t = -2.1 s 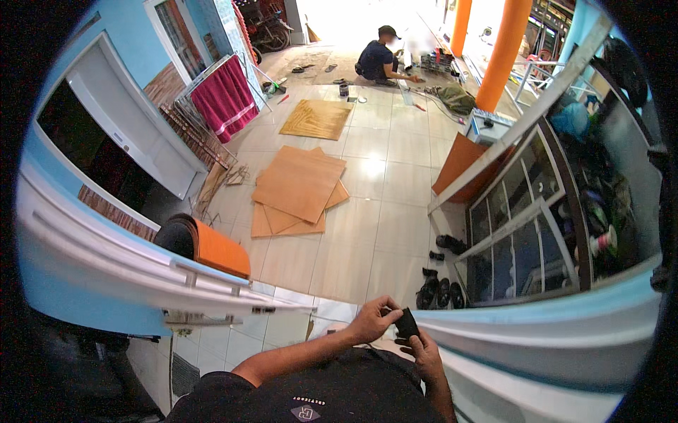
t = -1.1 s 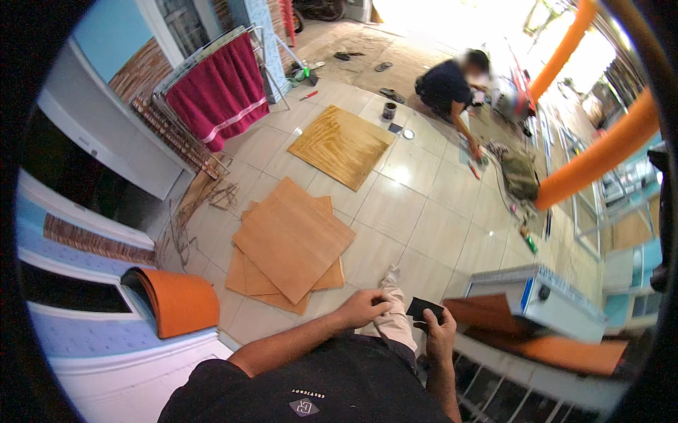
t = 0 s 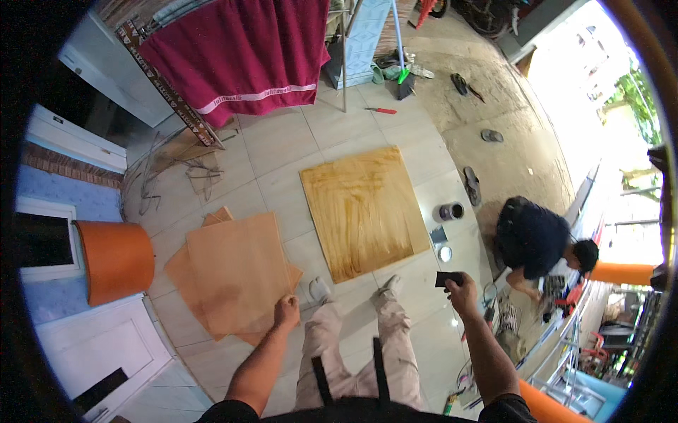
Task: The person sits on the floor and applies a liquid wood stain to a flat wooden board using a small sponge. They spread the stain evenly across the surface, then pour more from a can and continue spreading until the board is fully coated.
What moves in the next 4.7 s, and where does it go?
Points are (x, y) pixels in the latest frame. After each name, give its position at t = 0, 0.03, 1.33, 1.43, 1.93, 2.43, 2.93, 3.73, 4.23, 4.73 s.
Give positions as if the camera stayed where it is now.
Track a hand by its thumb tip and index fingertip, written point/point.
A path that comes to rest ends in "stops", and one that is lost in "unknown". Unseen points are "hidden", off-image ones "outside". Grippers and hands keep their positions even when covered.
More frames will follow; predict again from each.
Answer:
small black rectangular spreader: (448, 279) (444, 267) (317, 161) (310, 165) (307, 163) (304, 172) (310, 179) (327, 228) (330, 244) (329, 253)
left hand: (295, 300)/(294, 302) (297, 290)/(295, 293) (318, 219)/(313, 210) (318, 220)/(313, 209) (317, 219)/(313, 208) (316, 219)/(313, 208) (306, 219)/(302, 210) (309, 217)/(308, 208) stops
right hand: (447, 284)/(448, 282) (445, 269)/(446, 267) (316, 163)/(320, 161) (310, 165)/(313, 163) (306, 164)/(307, 160) (305, 172)/(303, 171) (310, 180)/(307, 178) (331, 229)/(328, 228) (335, 247)/(329, 243) (333, 259)/(328, 254)

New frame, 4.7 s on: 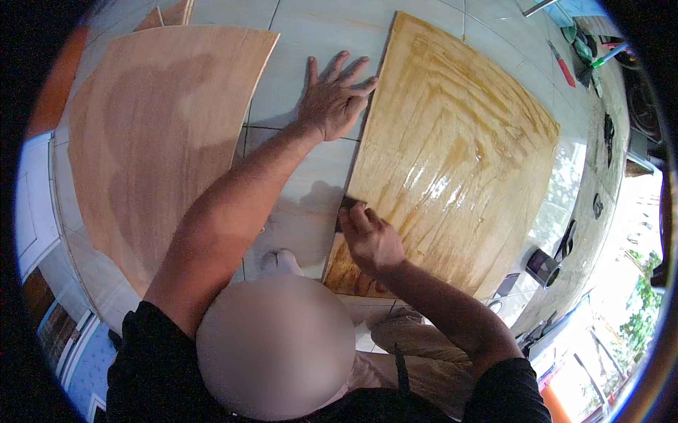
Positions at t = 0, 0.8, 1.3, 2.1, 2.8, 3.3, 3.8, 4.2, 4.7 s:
small black rectangular spreader: (349, 211) (446, 205) (390, 117) (381, 143) (390, 120) (356, 199) (346, 218) (337, 285) (492, 139)
left hand: (359, 99)/(373, 78) (364, 91)/(371, 77) (317, 147)/(323, 129) (322, 183)/(328, 163) (298, 215)/(301, 194) (296, 208)/(298, 186) (298, 210)/(302, 186) (313, 205)/(317, 183) (330, 223)/(335, 216)
right hand: (350, 229)/(345, 213) (447, 205)/(450, 196) (392, 118)/(392, 108) (382, 135)/(383, 131) (392, 123)/(391, 112) (364, 208)/(361, 200) (353, 231)/(350, 217) (342, 294)/(335, 282) (492, 136)/(493, 132)

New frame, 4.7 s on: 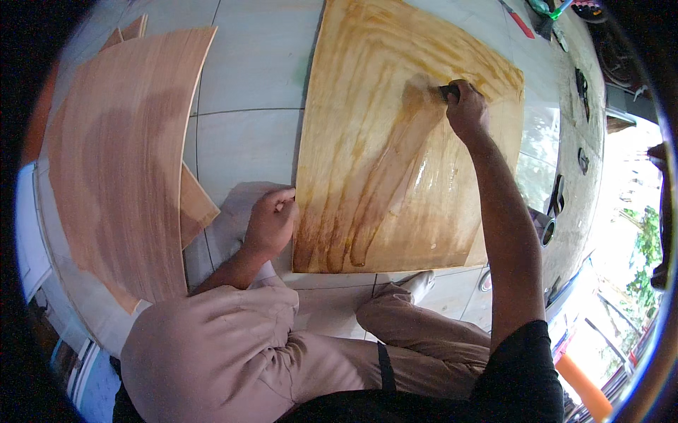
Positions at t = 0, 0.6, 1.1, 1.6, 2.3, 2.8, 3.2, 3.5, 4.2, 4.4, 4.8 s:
small black rectangular spreader: (450, 93) (387, 164) (351, 263) (455, 76) (395, 159) (386, 144) (443, 45) (405, 58) (296, 183) (298, 197) (442, 160)
left hand: (291, 202)/(296, 195) (290, 200)/(301, 193) (292, 188)/(302, 199) (274, 130)/(283, 134) (337, 242)/(332, 252) (356, 235)/(358, 239) (364, 221)/(367, 234) (367, 220)/(368, 237) (370, 215)/(367, 226) (371, 215)/(370, 225) (360, 218)/(361, 237)
right hand: (449, 90)/(450, 87) (392, 170)/(386, 159) (357, 268)/(348, 257) (454, 75)/(459, 72) (397, 164)/(396, 151) (384, 148)/(386, 136) (441, 45)/(448, 38) (405, 57)/(410, 52) (298, 182)/(294, 168) (303, 200)/(299, 186) (450, 164)/(442, 150)

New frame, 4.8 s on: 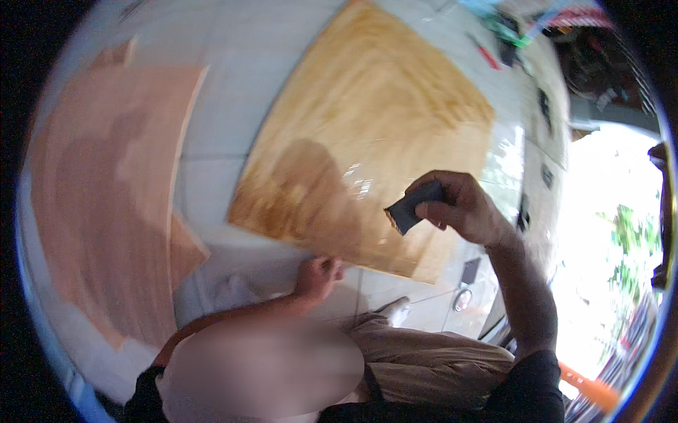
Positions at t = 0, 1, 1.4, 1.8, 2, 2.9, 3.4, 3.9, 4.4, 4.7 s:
small black rectangular spreader: (413, 206) (494, 115) (493, 110) (490, 116) (489, 123) (489, 142) (484, 143) (481, 161) (470, 189) (469, 205)
left hand: (338, 255)/(339, 273) (417, 256)/(425, 215) (414, 247)/(424, 219) (416, 247)/(425, 219) (417, 246)/(427, 218) (417, 243)/(430, 213) unknown
right hand: (420, 210)/(412, 197) (497, 118)/(495, 112) (493, 109)/(493, 107) (490, 114)/(490, 112) (489, 121)/(489, 120) (490, 141)/(489, 140) (487, 146)/(483, 141) (487, 166)/(481, 158) (475, 197)/(472, 185) (474, 208)/(469, 196)

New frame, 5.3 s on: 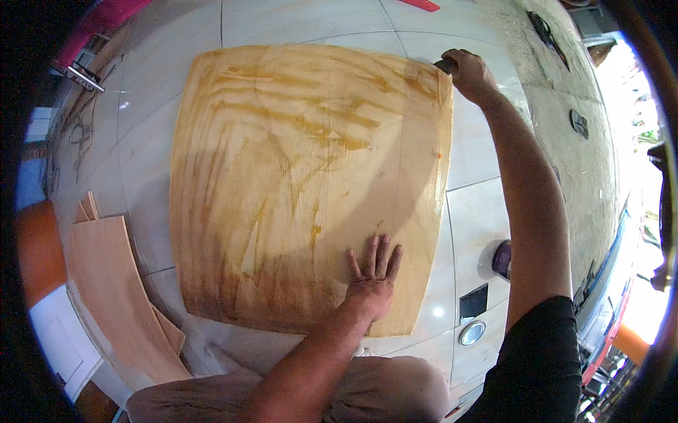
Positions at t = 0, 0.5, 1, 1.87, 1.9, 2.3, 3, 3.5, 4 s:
small black rectangular spreader: (446, 66) (443, 92) (447, 148) (441, 220) (440, 223) (432, 264) (420, 314) (433, 177) (410, 329)
left hand: (386, 287)/(395, 247) (387, 291)/(396, 248) (386, 289)/(397, 241) (386, 286)/(399, 235) stops
right hand: (445, 64)/(444, 57) (445, 89)/(442, 85) (451, 147)/(446, 142) (454, 224)/(441, 213) (454, 230)/(441, 217) (442, 276)/(434, 261) (430, 312)/(421, 300) (442, 185)/(430, 177) (417, 339)/(409, 326)

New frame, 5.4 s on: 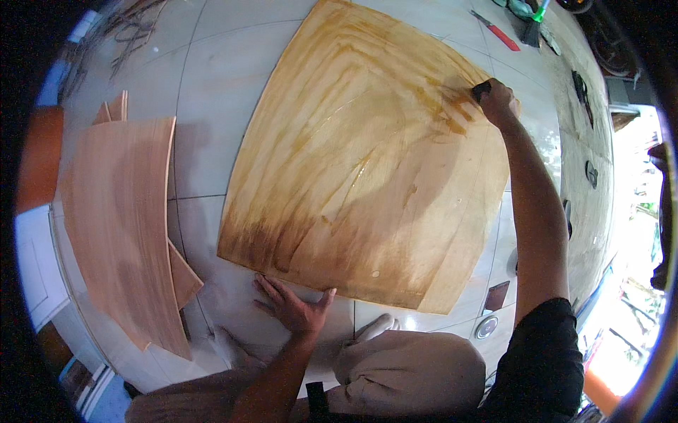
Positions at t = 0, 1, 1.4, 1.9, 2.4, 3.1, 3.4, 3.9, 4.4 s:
small black rectangular spreader: (482, 91) (395, 130) (352, 179) (300, 248) (287, 261) (279, 259) (264, 273) (318, 281) (316, 291)
left hand: (332, 291)/(267, 276) (341, 286)/(275, 271) (345, 284)/(279, 267) (347, 286)/(281, 264) (342, 284)/(283, 268) (346, 285)/(293, 271) (373, 317)/(359, 294) (385, 329)/(375, 325) (372, 330)/(362, 325)
right hand: (478, 90)/(486, 87) (399, 128)/(399, 122) (355, 179)/(355, 170) (306, 250)/(300, 238) (287, 262)/(286, 248) (282, 258)/(275, 245) (277, 272)/(260, 269) (335, 289)/(317, 282) (327, 296)/(311, 288)

